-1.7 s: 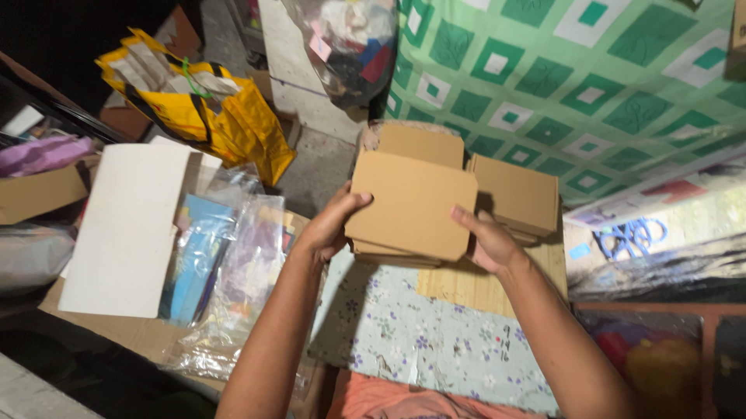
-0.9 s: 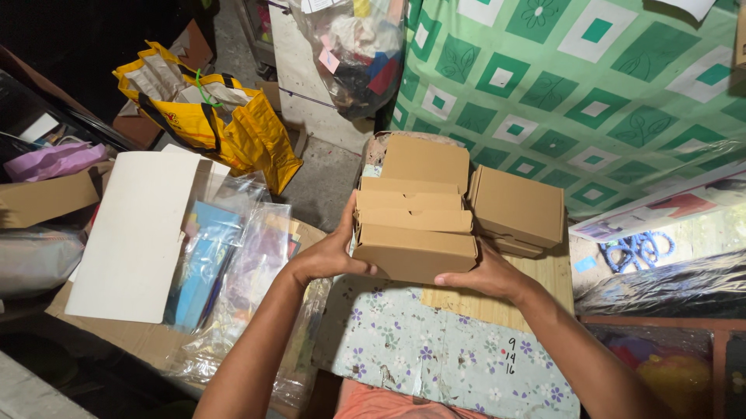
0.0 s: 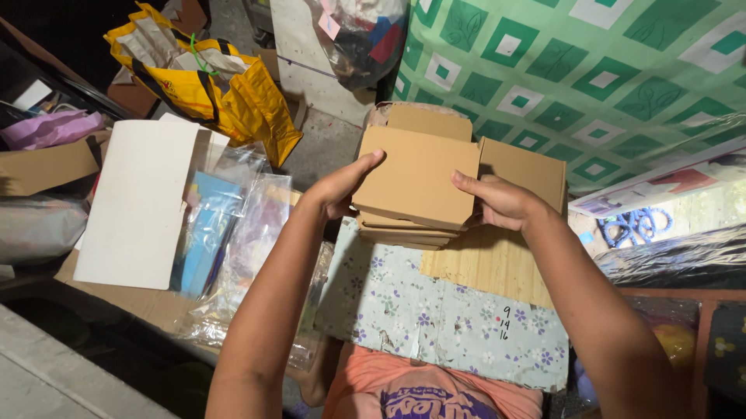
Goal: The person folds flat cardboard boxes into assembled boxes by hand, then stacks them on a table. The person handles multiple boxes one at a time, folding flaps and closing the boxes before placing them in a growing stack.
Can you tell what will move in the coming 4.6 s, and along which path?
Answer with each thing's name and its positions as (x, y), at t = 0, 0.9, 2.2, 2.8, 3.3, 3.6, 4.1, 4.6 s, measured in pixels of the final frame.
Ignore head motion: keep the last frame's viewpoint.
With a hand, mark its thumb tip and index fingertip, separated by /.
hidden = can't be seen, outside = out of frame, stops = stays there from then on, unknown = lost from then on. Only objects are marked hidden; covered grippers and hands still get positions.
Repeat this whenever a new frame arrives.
left hand: (379, 153)/(386, 168) (356, 178)/(378, 185) (355, 193)/(358, 172) (348, 180)/(364, 164) (372, 168)/(371, 143) (381, 160)/(374, 138) (355, 148)/(347, 144) (340, 123)/(326, 112)
right hand: (458, 175)/(443, 190) (484, 186)/(445, 183) (488, 166)/(494, 156) (465, 175)/(464, 153) (465, 175)/(468, 156) (459, 172)/(462, 154) (511, 157)/(510, 141) (571, 174)/(558, 178)

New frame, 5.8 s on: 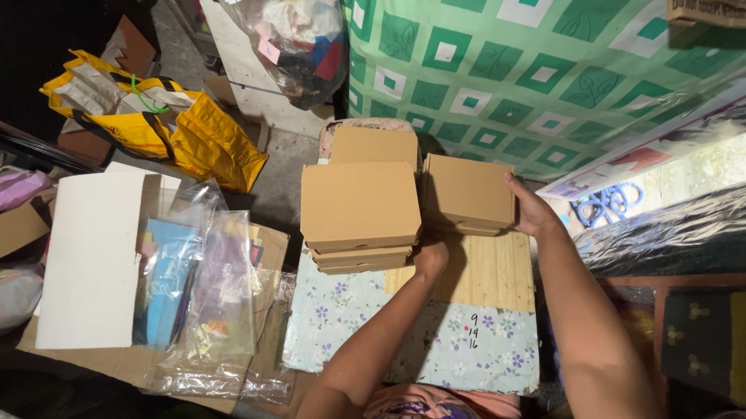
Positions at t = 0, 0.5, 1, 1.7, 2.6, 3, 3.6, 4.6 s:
short stack of brown cardboard boxes: (469, 194) (491, 247) (452, 314) (474, 265) (466, 269) stops
stack of brown cardboard boxes: (374, 147) (374, 147) (374, 147) (374, 147) (374, 147) (366, 156) (371, 155) (380, 97)
left hand: (440, 246)/(439, 251) (443, 297)/(431, 265) (400, 360)/(397, 334) (418, 309)/(414, 285) (280, 176)/(286, 178) (302, 151)/(306, 152) (336, 169)/(346, 173) (321, 113)/(324, 86)
right hand: (508, 174)/(488, 180) (531, 235)/(516, 233) (487, 303)/(476, 291) (508, 259)/(492, 255) (417, 161)/(425, 168) (401, 153)/(406, 161) (394, 168)/(393, 175) (413, 115)/(404, 110)

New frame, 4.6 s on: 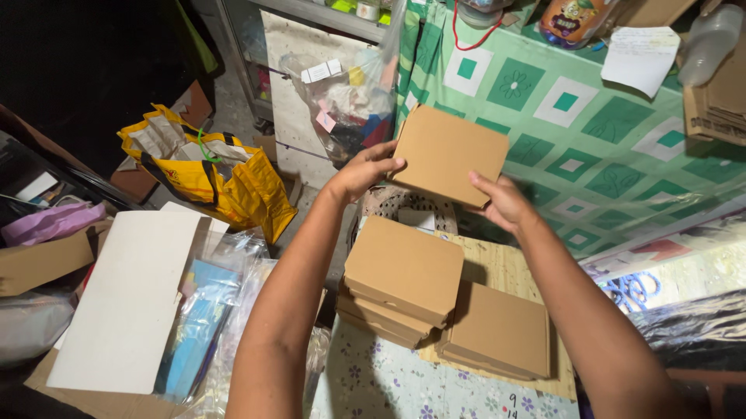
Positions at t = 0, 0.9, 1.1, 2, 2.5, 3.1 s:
stack of brown cardboard boxes: (449, 156) (559, 218) (570, 240) (554, 304) (540, 298) (535, 305)
left hand: (401, 161)/(400, 142) (494, 227)/(489, 195) (510, 248)/(496, 219) (517, 307)/(503, 277) (390, 243)/(374, 216) (342, 270)/(357, 263)
right hand: (474, 174)/(463, 170) (595, 251)/(575, 233) (621, 275)/(600, 253) (604, 329)/(580, 320) (599, 331)/(630, 300) (550, 316)/(577, 281)

